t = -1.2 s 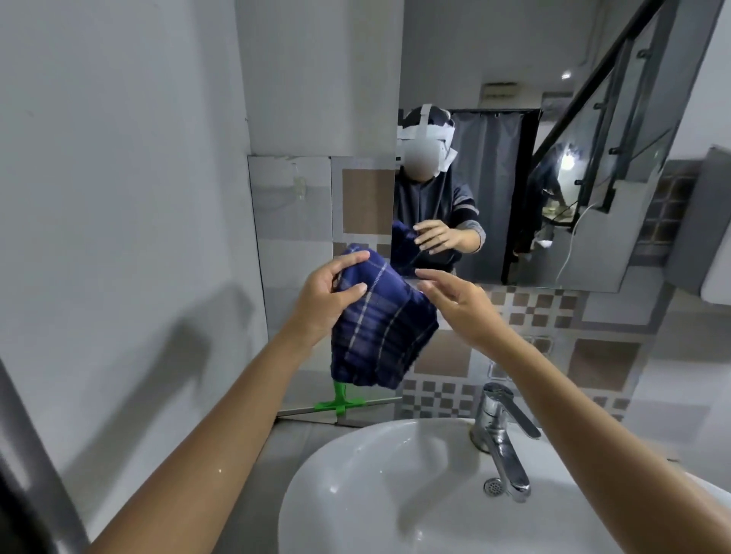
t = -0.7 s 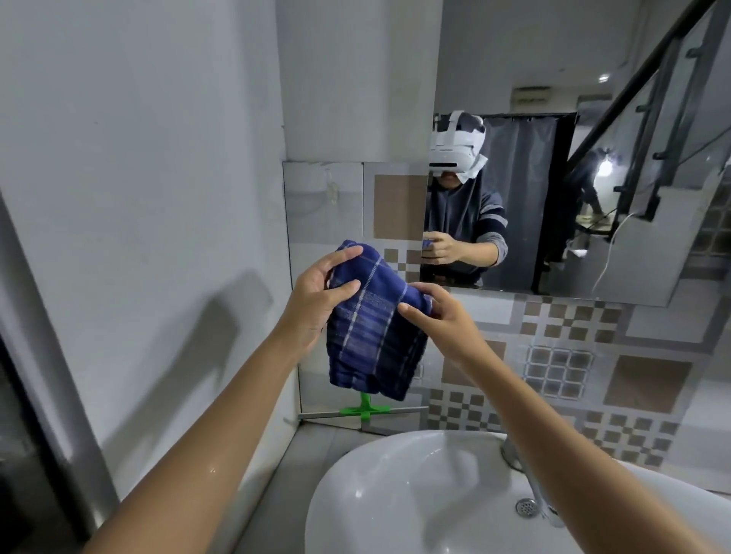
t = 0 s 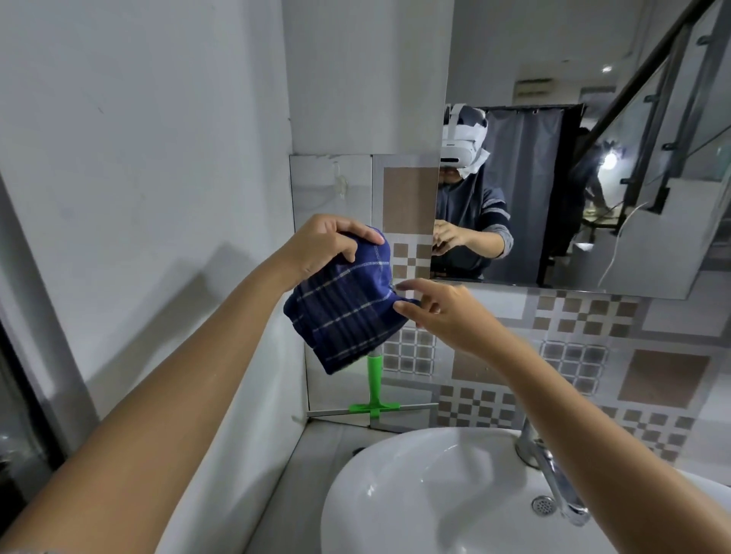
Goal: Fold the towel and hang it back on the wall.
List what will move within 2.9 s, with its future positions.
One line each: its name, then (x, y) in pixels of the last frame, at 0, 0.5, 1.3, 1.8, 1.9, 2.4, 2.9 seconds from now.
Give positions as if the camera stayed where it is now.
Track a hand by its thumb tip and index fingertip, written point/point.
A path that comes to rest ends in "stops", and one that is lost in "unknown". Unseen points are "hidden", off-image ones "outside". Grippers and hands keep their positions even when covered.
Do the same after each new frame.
blue plaid towel: (348, 302) (362, 314) (408, 330) (348, 196) (340, 178) (336, 210) (338, 212)
left hand: (355, 255)/(384, 244) (353, 269)/(389, 263) (375, 314)/(379, 301) (309, 179)/(322, 159) (300, 157)/(313, 137) (321, 181)/(321, 173) (329, 198)/(331, 184)
right hand: (394, 300)/(391, 283) (390, 282)/(395, 248) (418, 264)/(407, 255) (373, 149)/(365, 139) (364, 135)/(356, 132) (355, 184)/(350, 175) (346, 191)/(348, 172)

